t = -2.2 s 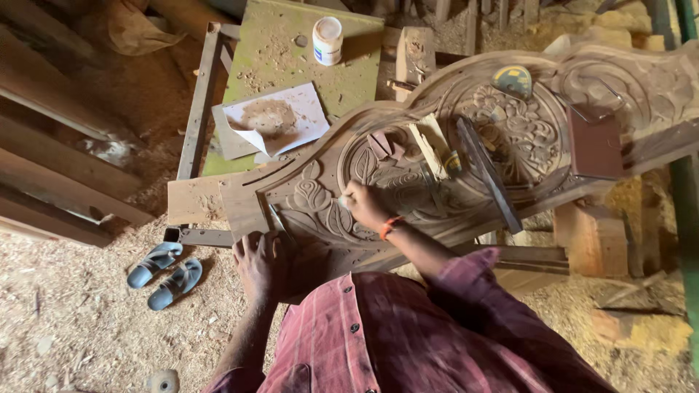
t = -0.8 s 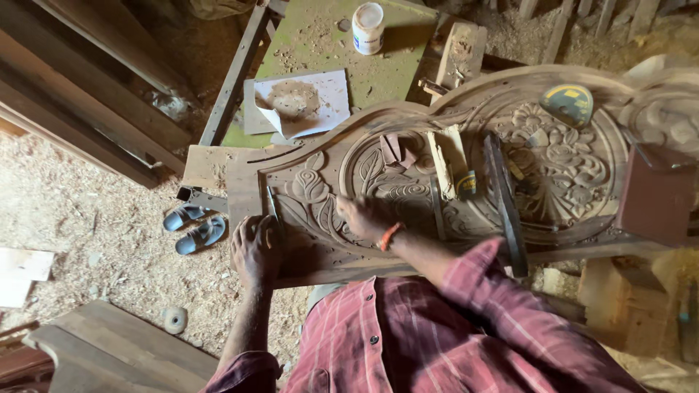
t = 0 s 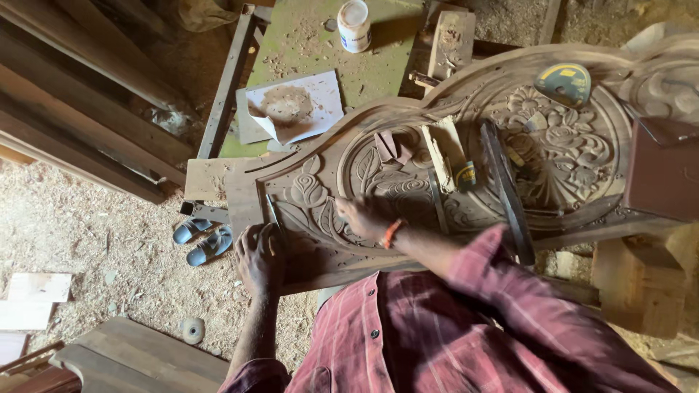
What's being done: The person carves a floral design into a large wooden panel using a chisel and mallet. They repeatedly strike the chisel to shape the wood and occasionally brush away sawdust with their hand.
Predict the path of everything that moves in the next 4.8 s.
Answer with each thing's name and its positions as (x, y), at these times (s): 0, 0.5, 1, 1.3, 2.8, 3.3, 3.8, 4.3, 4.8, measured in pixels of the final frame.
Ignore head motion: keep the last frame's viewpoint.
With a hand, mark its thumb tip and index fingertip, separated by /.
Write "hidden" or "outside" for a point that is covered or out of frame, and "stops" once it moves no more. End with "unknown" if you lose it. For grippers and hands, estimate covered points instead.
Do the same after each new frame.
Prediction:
dark wooden mallet stick: (507, 191) (507, 191) (507, 191) (507, 191) (507, 191) (507, 191) (491, 180) (522, 198) (614, 219)
thin metal chisel: (272, 214) (272, 214) (272, 214) (272, 214) (272, 214) (272, 214) (292, 237) (315, 248) (404, 217)
small blue-yellow sandpaper piece: hidden hidden hidden (349, 202) (436, 212) (457, 206) (476, 185) stops
left hand: (273, 237)/(269, 226) (274, 238)/(270, 227) (270, 238)/(265, 224) (278, 238)/(273, 229) (278, 233)/(272, 225) (283, 226)/(268, 226) (294, 229)/(280, 231) (316, 234)/(315, 224) (400, 216)/(412, 210)
right hand: (340, 209)/(344, 208) (334, 205)/(337, 201) (344, 223)/(347, 222) (352, 206)/(352, 203) (444, 203)/(434, 200) (462, 210)/(461, 208) (493, 196)/(508, 180) (503, 224)/(525, 213) (527, 251)/(529, 251)

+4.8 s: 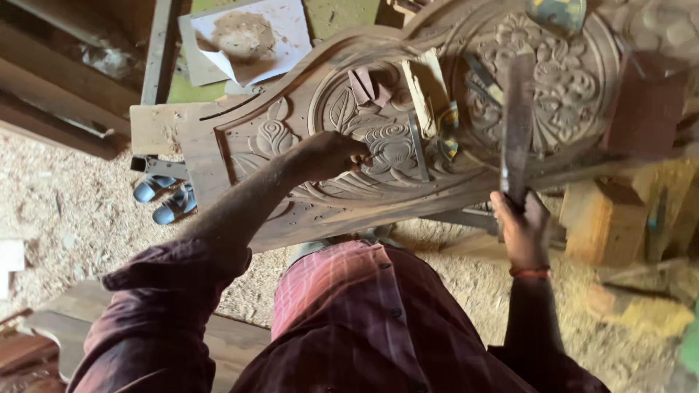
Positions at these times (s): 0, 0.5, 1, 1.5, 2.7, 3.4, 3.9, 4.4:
dark wooden mallet stick: (516, 142) (480, 158) (436, 145) (394, 145) (393, 119) (393, 115) (413, 107) (400, 106)
thin metal chisel: (360, 164) (377, 136) (372, 121) (369, 127) (369, 123) (371, 123) (370, 122) (366, 119)
left hand: (359, 163)/(372, 156) (368, 154)/(381, 153) (369, 149)/(382, 151) (365, 146)/(384, 153) (366, 144)/(384, 147) (365, 147)/(379, 146) (361, 139)/(378, 142) (363, 140)/(380, 143)
right hand: (494, 195)/(498, 195) (451, 242)/(467, 235) (423, 233)/(441, 225) (403, 222)/(419, 215) (401, 211)/(416, 202) (402, 210)/(417, 200) (413, 206)/(428, 199) (412, 205)/(427, 194)

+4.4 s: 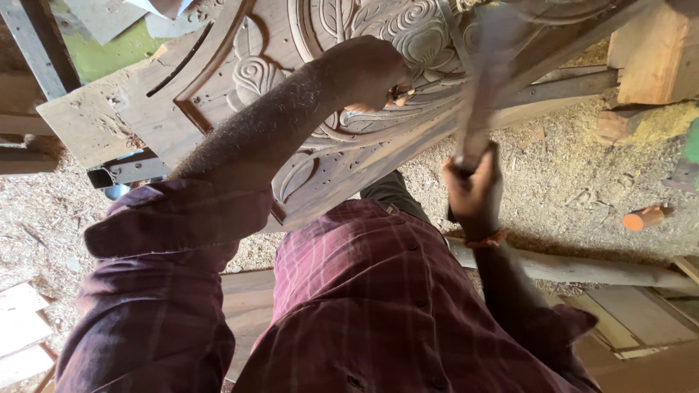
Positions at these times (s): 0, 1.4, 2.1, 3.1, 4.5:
dark wooden mallet stick: (482, 104) (470, 98) (463, 96) (476, 92) (464, 83)
thin metal chisel: (402, 95) (408, 81) (413, 75) (414, 70) (409, 67)
left hand: (381, 96)/(403, 93) (381, 85)/(394, 87) (378, 82)/(392, 85) (379, 80)/(386, 83) (378, 76)/(388, 78)
right hand: (455, 161)/(472, 146) (454, 155)/(468, 143) (454, 154)/(469, 140) (460, 149)/(474, 136) (468, 140)/(485, 124)

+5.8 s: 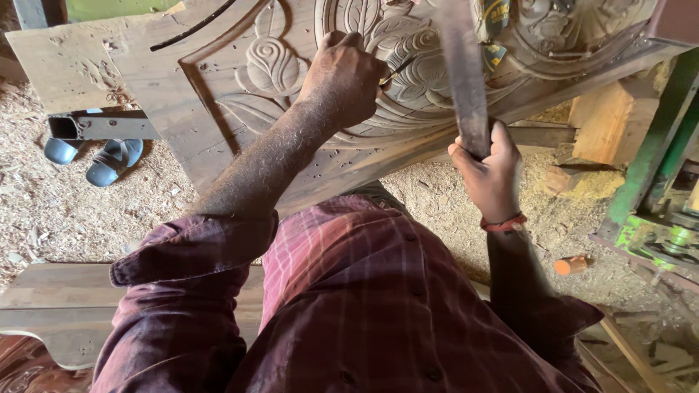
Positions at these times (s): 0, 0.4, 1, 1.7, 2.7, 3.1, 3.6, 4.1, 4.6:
dark wooden mallet stick: (467, 85) (462, 79) (461, 64) (440, 67) (449, 42) (446, 38) (439, 30) (415, 39) (435, 36)
thin metal chisel: (394, 72) (394, 68) (389, 62) (381, 62) (376, 55) (371, 49) (361, 56) (347, 62) (305, 138)
left hand: (367, 88)/(376, 87) (368, 81)/(377, 82) (364, 80)/(374, 78) (359, 76)/(369, 72) (360, 79)/(364, 70) (357, 71)/(358, 72) (353, 73)/(354, 74) (340, 86)/(340, 78) (322, 137)/(314, 130)
right hand: (453, 146)/(470, 138) (454, 139)/(470, 130) (459, 128)/(473, 116) (459, 122)/(479, 97) (465, 109)/(483, 88) (464, 104)/(480, 72) (464, 101)/(480, 56) (458, 97)/(466, 47) (467, 93)/(475, 53)

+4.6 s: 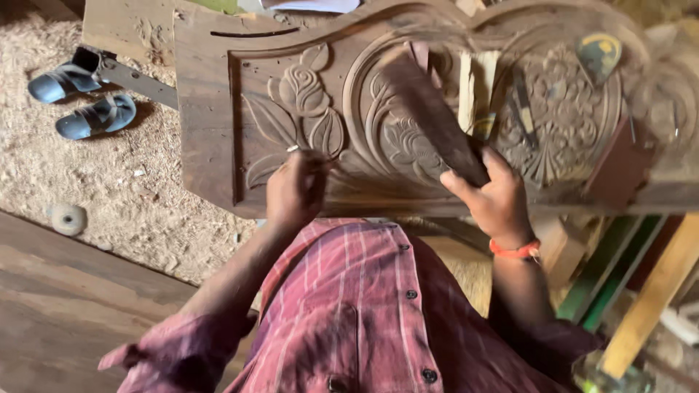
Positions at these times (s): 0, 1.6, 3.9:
dark wooden mallet stick: (439, 124) (285, 102) (326, 68)
thin metal chisel: (306, 156) (277, 141) (277, 123)
left hand: (320, 162)/(317, 153) (290, 139)/(279, 142) (295, 137)/(284, 135)
right hand: (448, 171)/(461, 147) (317, 102)/(271, 86) (329, 93)/(328, 70)

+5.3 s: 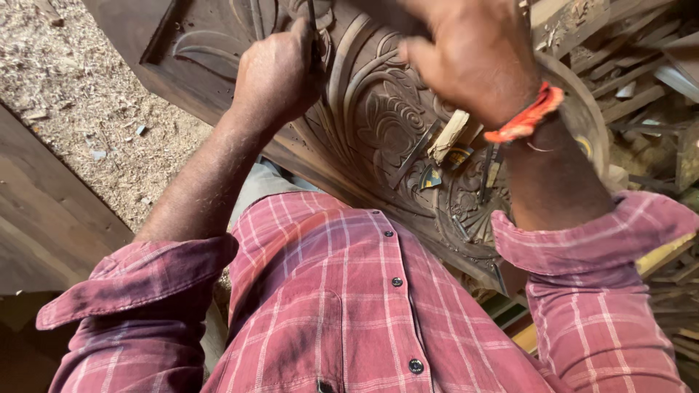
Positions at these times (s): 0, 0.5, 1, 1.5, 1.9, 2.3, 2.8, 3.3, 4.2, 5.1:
dark wooden mallet stick: hidden (425, 7) (412, 23) (447, 121) (470, 127) (477, 123) outside outside (386, 8) (389, 16)
thin metal chisel: (312, 24) (316, 23) (321, 28) (315, 26) (307, 16) (300, 6) (318, 20) (310, 17) (317, 29) (323, 34)
left hand: (316, 52)/(305, 43) (315, 54)/(306, 43) (315, 53)/(311, 41) (324, 59)/(313, 42) (322, 51)/(311, 33) (312, 47)/(301, 27) (319, 52)/(312, 36) (315, 50)/(306, 35) (311, 53)/(307, 36) (309, 60)/(316, 47)

